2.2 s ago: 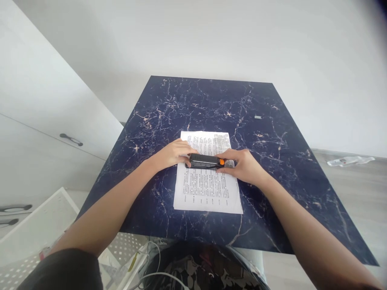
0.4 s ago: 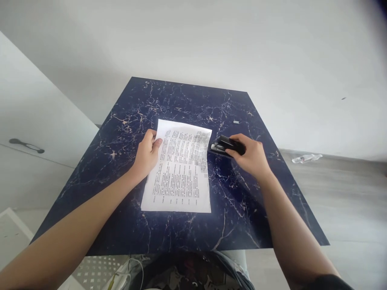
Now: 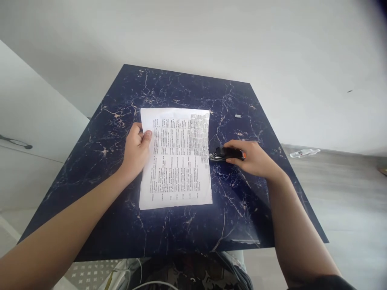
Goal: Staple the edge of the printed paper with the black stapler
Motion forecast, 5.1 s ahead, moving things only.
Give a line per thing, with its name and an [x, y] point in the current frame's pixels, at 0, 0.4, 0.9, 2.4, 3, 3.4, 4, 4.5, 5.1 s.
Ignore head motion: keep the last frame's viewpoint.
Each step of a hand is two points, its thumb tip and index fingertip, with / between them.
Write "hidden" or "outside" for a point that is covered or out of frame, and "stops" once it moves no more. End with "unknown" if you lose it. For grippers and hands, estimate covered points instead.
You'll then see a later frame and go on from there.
black stapler with orange button: [227, 155] [218, 160] [211, 158] [221, 151] [186, 182] [201, 181] [248, 181] [244, 171] [144, 168]
printed paper sheets: [177, 158] [178, 161] [179, 161] [180, 171] [180, 172] [195, 171] [241, 170] [237, 160] [141, 160]
left hand: [152, 132]/[151, 131] [157, 135]/[154, 135] [159, 138]/[157, 138] [159, 147]/[158, 144] [152, 137]/[150, 134] [150, 135]/[147, 133] [151, 136]/[150, 136] [146, 132]/[147, 135] [76, 120]/[75, 119]
right hand: [229, 158]/[224, 152] [213, 153]/[211, 157] [211, 148]/[209, 158] [213, 152]/[224, 157] [180, 160]/[174, 152] [192, 166]/[186, 149] [239, 141]/[236, 130] [224, 127]/[231, 116] [121, 123]/[140, 108]

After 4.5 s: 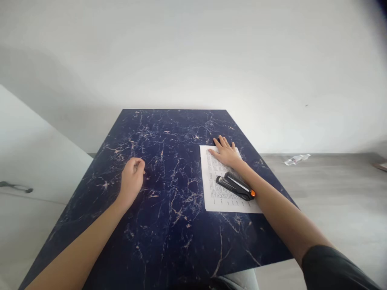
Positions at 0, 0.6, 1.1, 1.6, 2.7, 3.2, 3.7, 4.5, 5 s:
black stapler with orange button: [236, 186] [143, 196] [140, 197] [199, 195] [186, 182] stops
printed paper sheets: [227, 176] [140, 188] [139, 187] [194, 184] [190, 184] stops
left hand: [144, 163]/[144, 165] [86, 161]/[85, 160] [87, 160]/[87, 160] unknown
right hand: [210, 149]/[215, 138] [123, 158]/[138, 143] [130, 171]/[132, 158] [183, 167]/[180, 155] [190, 186]/[184, 176] [202, 177]/[194, 175] stops

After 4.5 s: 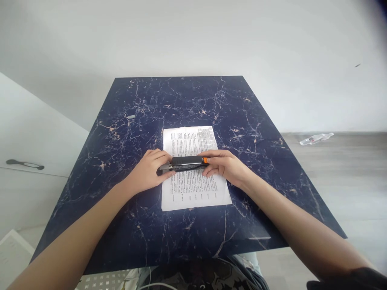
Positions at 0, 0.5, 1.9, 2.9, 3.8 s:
black stapler with orange button: [189, 164] [189, 164] [191, 168] [193, 161] [181, 169]
small strip of staples: hidden hidden hidden [147, 149] [178, 181]
left hand: [174, 171]/[172, 165] [174, 172]/[172, 165] [165, 155]/[172, 151] [156, 154]/[156, 145] [176, 183]/[183, 180]
right hand: [206, 161]/[197, 156] [205, 160]/[196, 156] [202, 184]/[195, 189] [201, 169]/[208, 164] [182, 187]/[179, 182]

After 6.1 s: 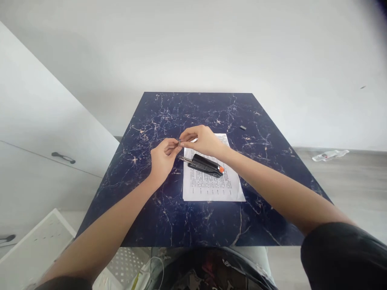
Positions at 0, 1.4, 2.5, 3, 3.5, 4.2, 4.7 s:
black stapler with orange button: [206, 166] [207, 164] [207, 172] [205, 173] [216, 177] [265, 180] [255, 170]
printed paper sheets: [210, 167] [210, 167] [210, 167] [210, 167] [219, 168] [265, 171] [257, 164]
left hand: [182, 147]/[180, 144] [188, 165]/[192, 165] [191, 169]/[195, 167] [183, 156]/[187, 156] [183, 156]/[187, 155] [184, 155]/[186, 154] [181, 153]/[183, 152]
right hand: [182, 144]/[182, 142] [208, 171]/[204, 162] [207, 177]/[203, 169] [207, 179]/[200, 169] [222, 182]/[211, 171] [280, 150]/[263, 150] [234, 142]/[235, 128]

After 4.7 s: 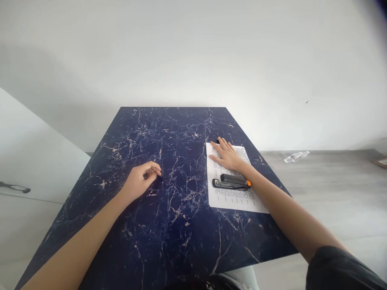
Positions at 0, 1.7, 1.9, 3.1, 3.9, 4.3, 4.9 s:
black stapler with orange button: [232, 182] [173, 199] [177, 198] stops
printed paper sheets: [233, 176] [178, 189] [184, 188] stops
left hand: [156, 173]/[159, 171] [113, 160]/[113, 156] [147, 170]/[153, 169] [158, 174]/[164, 175] [152, 176]/[162, 176] [153, 174]/[161, 176] [157, 173]/[160, 177]
right hand: [210, 155]/[211, 142] [158, 179]/[155, 163] [164, 179]/[160, 163] [180, 205]/[183, 197] stops

